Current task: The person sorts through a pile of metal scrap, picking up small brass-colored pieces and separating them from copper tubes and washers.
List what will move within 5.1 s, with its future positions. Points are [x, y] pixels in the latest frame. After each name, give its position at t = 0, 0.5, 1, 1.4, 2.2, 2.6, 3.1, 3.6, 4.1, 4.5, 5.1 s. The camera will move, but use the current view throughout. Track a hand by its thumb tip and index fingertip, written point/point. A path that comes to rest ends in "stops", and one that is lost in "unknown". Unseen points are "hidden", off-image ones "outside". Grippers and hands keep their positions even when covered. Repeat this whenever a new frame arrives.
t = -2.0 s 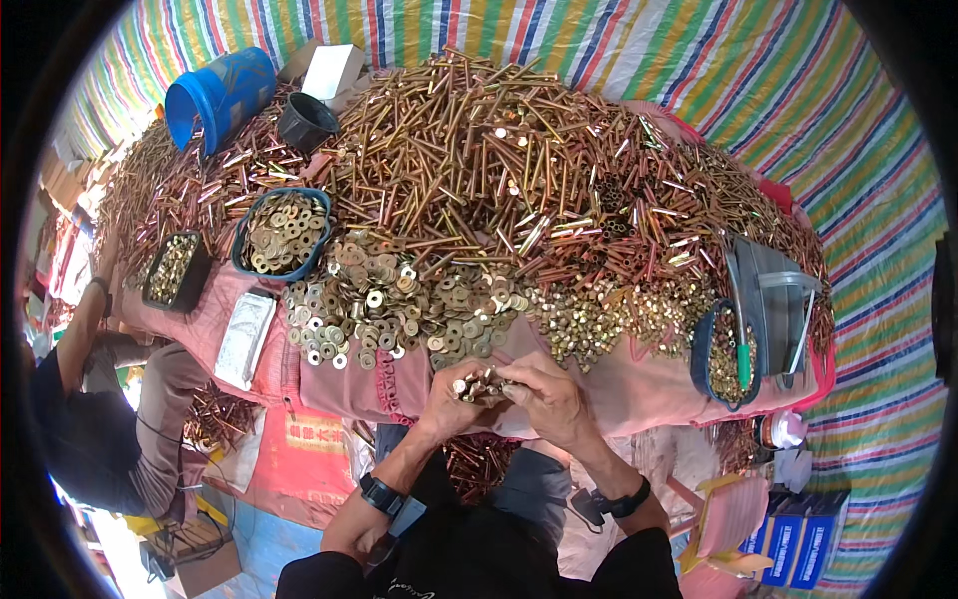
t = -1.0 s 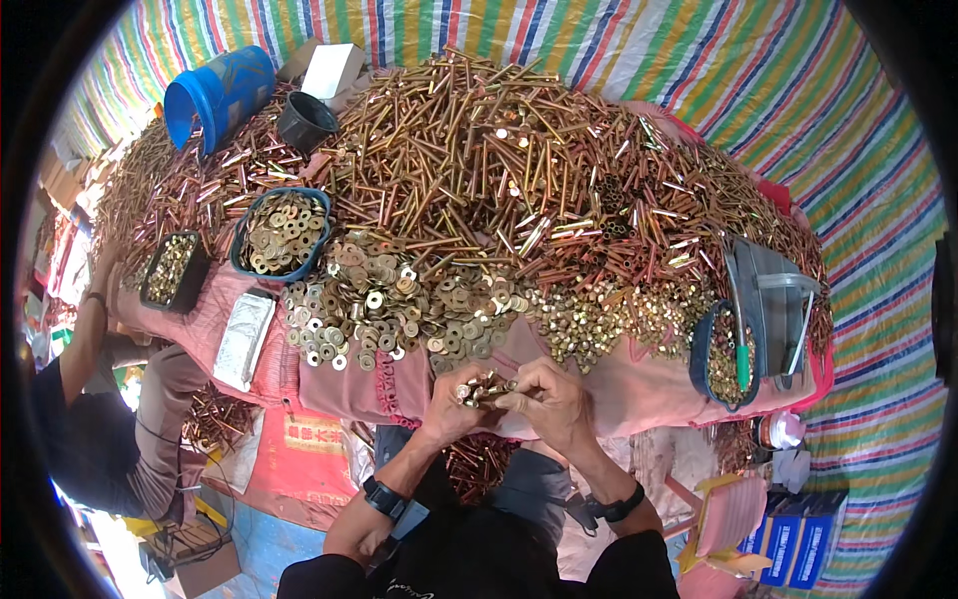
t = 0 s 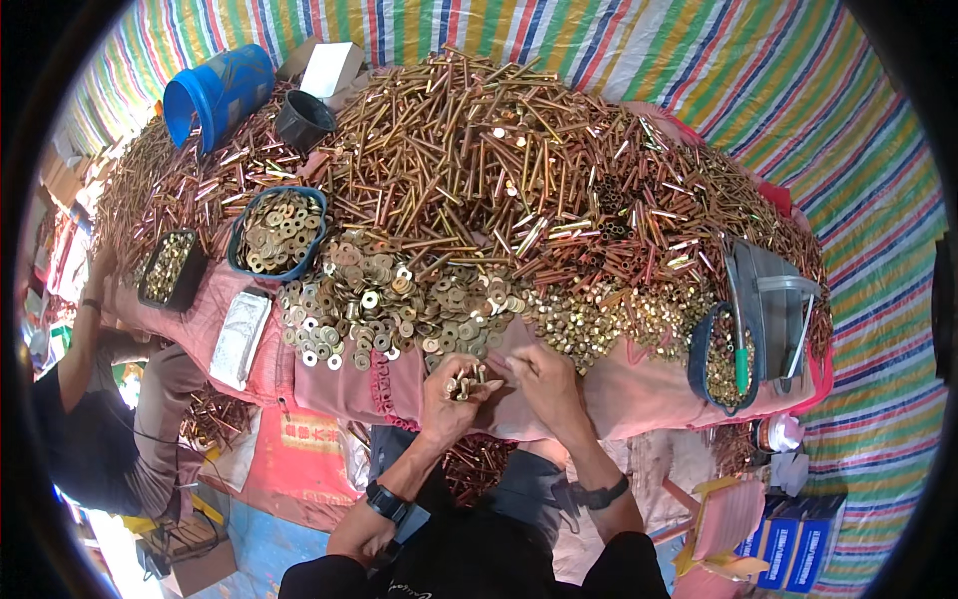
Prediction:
copper-colored sleeve tube: hidden hidden hidden hidden [541, 351] [515, 362] hidden hidden hidden hidden hidden
small brass nut: hidden hidden hidden hidden hidden hidden hidden hidden [547, 342] [511, 367] [507, 380]
right hand: [511, 365]/[514, 356] [508, 343]/[509, 342] [521, 341]/[528, 328] [546, 283]/[536, 273] [529, 370]/[549, 328] [508, 376]/[524, 324] [504, 384]/[500, 364] [544, 345]/[541, 333] [536, 342]/[540, 337] [502, 375]/[503, 363] [498, 383]/[505, 375]

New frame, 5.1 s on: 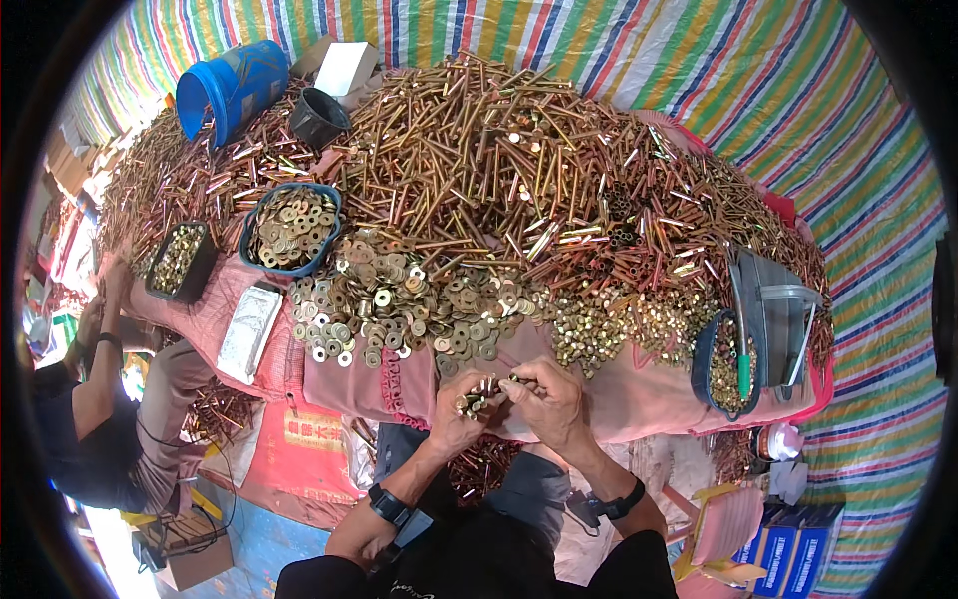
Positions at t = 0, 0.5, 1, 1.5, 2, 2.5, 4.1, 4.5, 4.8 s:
right hand: [507, 383]/[515, 375] [513, 384]/[516, 371] [509, 389]/[517, 373] [504, 386]/[520, 378] [502, 391]/[511, 374] [501, 391]/[517, 376] [517, 338]/[519, 337] [524, 359]/[527, 357] [622, 316]/[621, 306]

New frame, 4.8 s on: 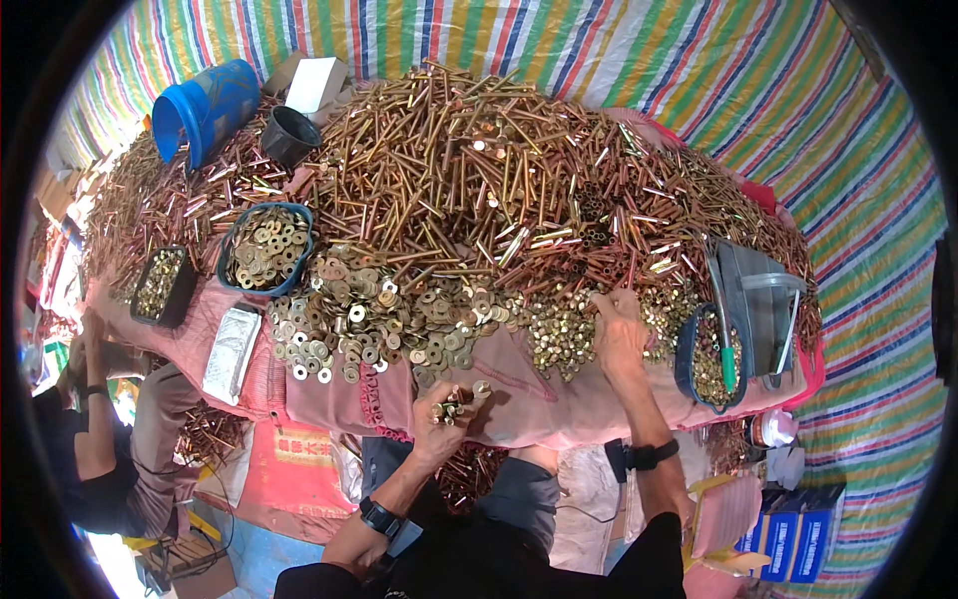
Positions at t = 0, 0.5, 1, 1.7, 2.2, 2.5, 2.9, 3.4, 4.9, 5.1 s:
copper-colored sleeve tube: hidden [528, 371] [488, 376] [470, 388] [471, 389] [476, 389] [476, 391] [477, 394] stops
small brass nut: hidden hidden hidden hidden [520, 375] [487, 374] [484, 382] [487, 385] stops
right hand: [599, 317]/[597, 306] [542, 372]/[539, 363] [477, 387]/[477, 349] [547, 379]/[553, 376] [524, 374]/[517, 363] [492, 379]/[486, 364] [486, 391]/[481, 372] [490, 391]/[484, 375] [478, 398]/[486, 381] [476, 397]/[486, 381]

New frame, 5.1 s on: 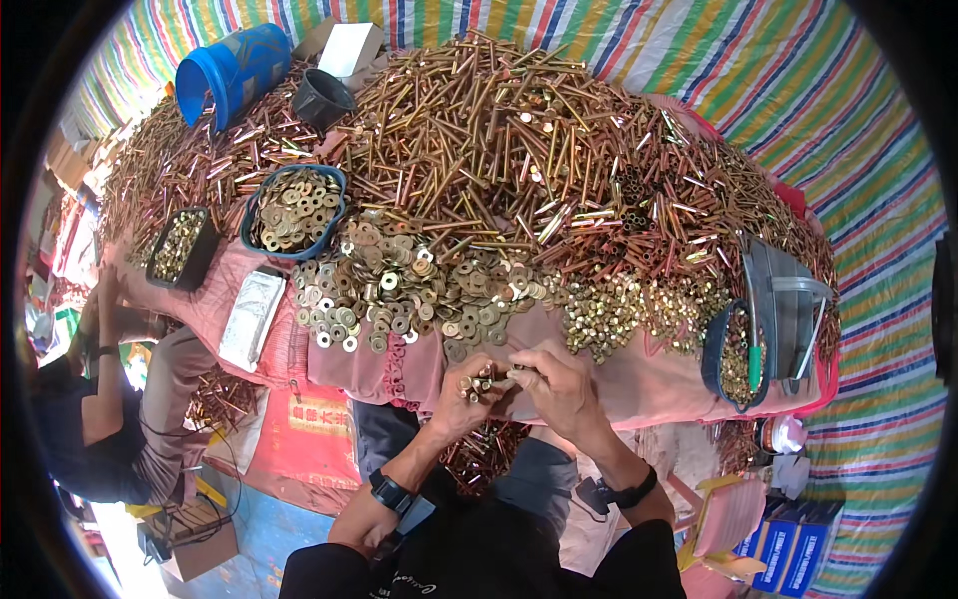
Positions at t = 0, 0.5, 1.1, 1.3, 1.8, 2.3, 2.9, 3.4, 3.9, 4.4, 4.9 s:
copper-colored sleeve tube: [504, 377] [503, 376] [506, 377] [507, 377] [524, 417] hidden hidden hidden hidden hidden hidden
copper-colored sleeve tube: hidden hidden hidden hidden hidden hidden [573, 350] [516, 335] [574, 332] [568, 344] [529, 360]
left hand: [501, 390]/[505, 376] [502, 388]/[504, 374] [504, 388]/[506, 375] [503, 387]/[504, 375] [506, 370]/[499, 358] [504, 372]/[501, 359] [509, 384]/[505, 374] [507, 386]/[498, 381] stops
right hand: [508, 375]/[520, 359] [505, 377]/[523, 367] [501, 381]/[522, 369] [503, 383]/[521, 364] [554, 372]/[555, 367] [647, 321]/[658, 318] [557, 351]/[560, 341] [502, 333]/[508, 321] [544, 334]/[539, 341] [542, 341]/[535, 341] [550, 316]/[524, 309]

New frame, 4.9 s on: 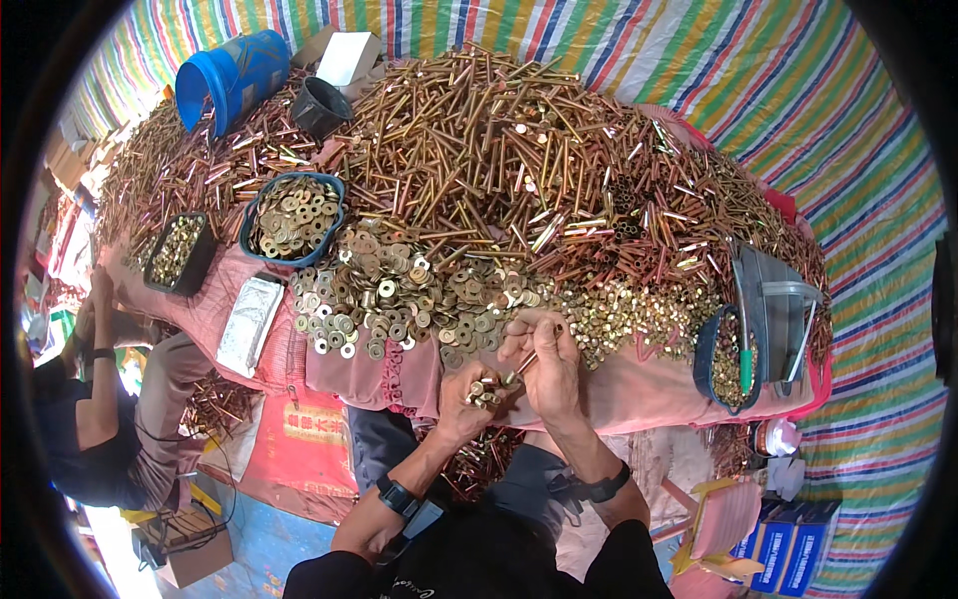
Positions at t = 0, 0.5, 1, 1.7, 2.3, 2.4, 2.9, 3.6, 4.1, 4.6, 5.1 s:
small brass nut: hidden hidden hidden hidden hidden [556, 349] [536, 362] [529, 367] [525, 374] stops
left hand: [505, 392]/[491, 387] [505, 399]/[496, 378] [507, 390]/[499, 382] [507, 388]/[504, 370] [504, 384]/[504, 367] [506, 385]/[505, 368] [507, 386]/[508, 370] [510, 391]/[510, 374] [510, 393]/[510, 377] stops
right hand: [545, 322]/[519, 316] [500, 359]/[503, 343] [523, 376]/[529, 363] [568, 352]/[580, 353] [554, 350]/[562, 341] [556, 357]/[560, 344] [540, 366]/[534, 357] [531, 372]/[528, 357] [518, 379]/[524, 366] [513, 384]/[523, 375] [514, 390]/[520, 372]

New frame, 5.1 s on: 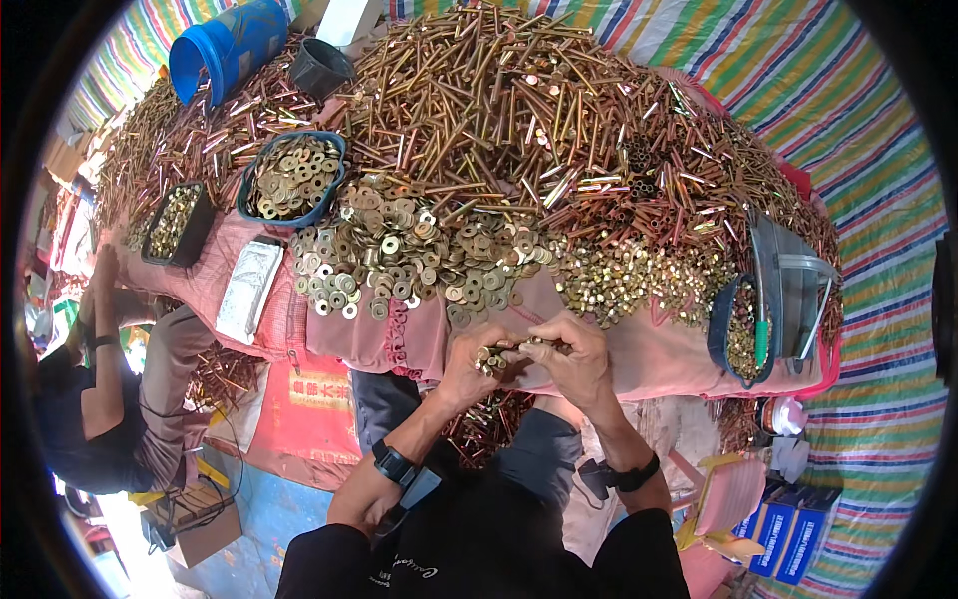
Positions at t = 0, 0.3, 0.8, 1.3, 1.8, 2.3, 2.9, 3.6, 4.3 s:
bunch of brass-colored bolts: [491, 361] [490, 361] [488, 363] [475, 349] [488, 344] [490, 349] [487, 347] [493, 353] [492, 352]
copper-colored sleeve tube: hidden hidden hidden hidden hidden hidden hidden [580, 242] [550, 294]
left hand: [521, 355]/[514, 344] [521, 362]/[515, 346] [518, 368]/[515, 345] [505, 344]/[502, 321] [516, 342]/[510, 308] [520, 345]/[514, 304] [516, 331]/[518, 315] [520, 337]/[517, 325] [521, 338]/[523, 321]
right hand: [525, 352]/[531, 333] [520, 355]/[538, 338] [518, 355]/[536, 338] [534, 315]/[540, 302] [523, 320]/[518, 332] [512, 333]/[515, 323] [521, 320]/[527, 313] [569, 247]/[576, 243] [540, 313]/[573, 255]

